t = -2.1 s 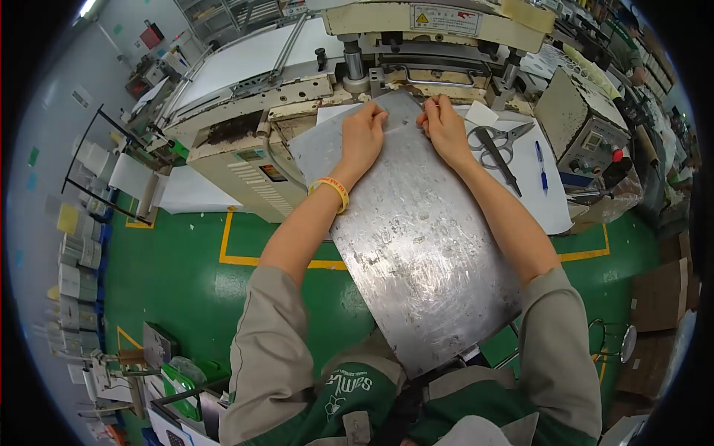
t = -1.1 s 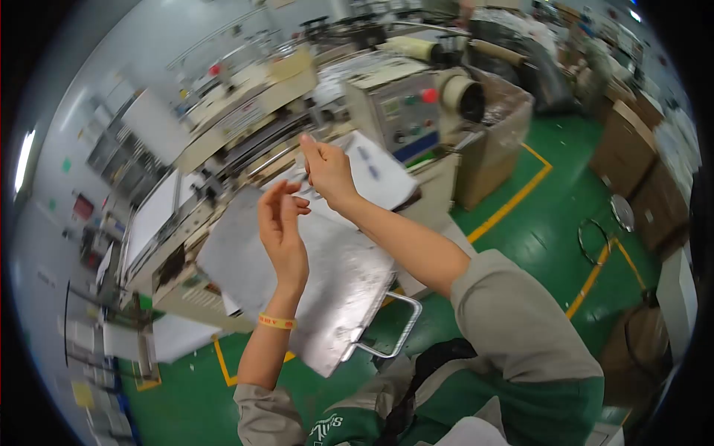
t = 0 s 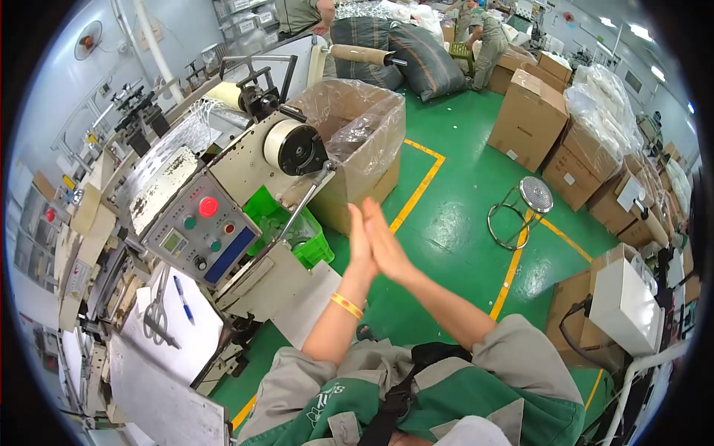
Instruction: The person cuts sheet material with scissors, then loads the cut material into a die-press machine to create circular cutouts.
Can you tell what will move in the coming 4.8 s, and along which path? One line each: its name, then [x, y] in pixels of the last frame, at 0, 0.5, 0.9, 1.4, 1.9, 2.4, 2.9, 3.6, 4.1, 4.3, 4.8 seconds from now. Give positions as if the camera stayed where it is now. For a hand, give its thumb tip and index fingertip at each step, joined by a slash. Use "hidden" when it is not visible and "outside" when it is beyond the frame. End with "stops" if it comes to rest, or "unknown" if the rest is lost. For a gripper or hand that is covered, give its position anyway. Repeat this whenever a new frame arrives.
large metal die plate with handle: [162, 396] [162, 396] [162, 396] [162, 396] [162, 396] [171, 410] [176, 399] [176, 397] [168, 389] [168, 370] [153, 356]
left hand: [348, 206]/[371, 200] [339, 211]/[351, 214] [320, 232]/[337, 234] [324, 320]/[329, 321] outside outside outside/[168, 436] outside/[170, 437] [152, 444]/[148, 428] [139, 426]/[136, 409] [118, 399]/[120, 385]
right hand: [367, 227]/[365, 204] [347, 206]/[343, 221] [340, 238]/[340, 240] [296, 224]/[295, 227] [358, 325]/[365, 324] [148, 392]/[134, 377] [144, 372]/[151, 368] [142, 380]/[141, 363] [140, 374]/[142, 358] [137, 353]/[140, 338] [123, 337]/[127, 326]

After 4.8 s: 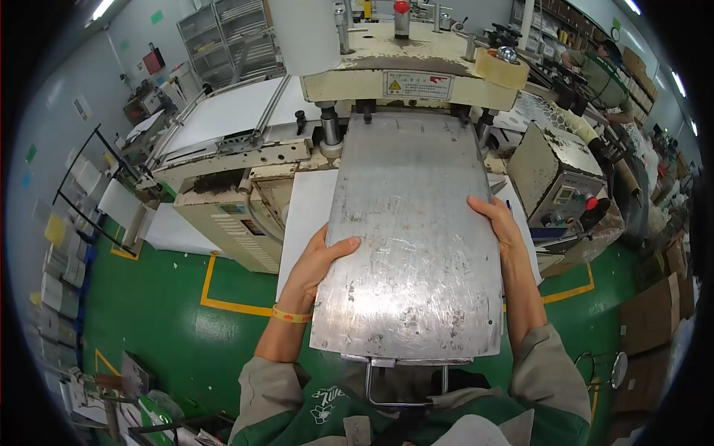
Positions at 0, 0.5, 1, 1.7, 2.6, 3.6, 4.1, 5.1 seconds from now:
large metal die plate with handle: [411, 232] [416, 230] [414, 233] [420, 211] [424, 198] [419, 127] [397, 101] [392, 97]
left hand: [360, 239]/[359, 221] [360, 239]/[358, 218] [360, 240]/[358, 220] [377, 205]/[376, 197] [375, 164]/[376, 159] [449, 196]/[459, 165] [425, 112]/[429, 87] [283, 111]/[277, 114]
right hand: [471, 199]/[464, 192] [472, 197]/[467, 193] [471, 200]/[465, 195] [474, 167]/[465, 167] [488, 189]/[471, 185] [476, 131]/[462, 133] [593, 214]/[597, 204] [586, 233]/[587, 223]

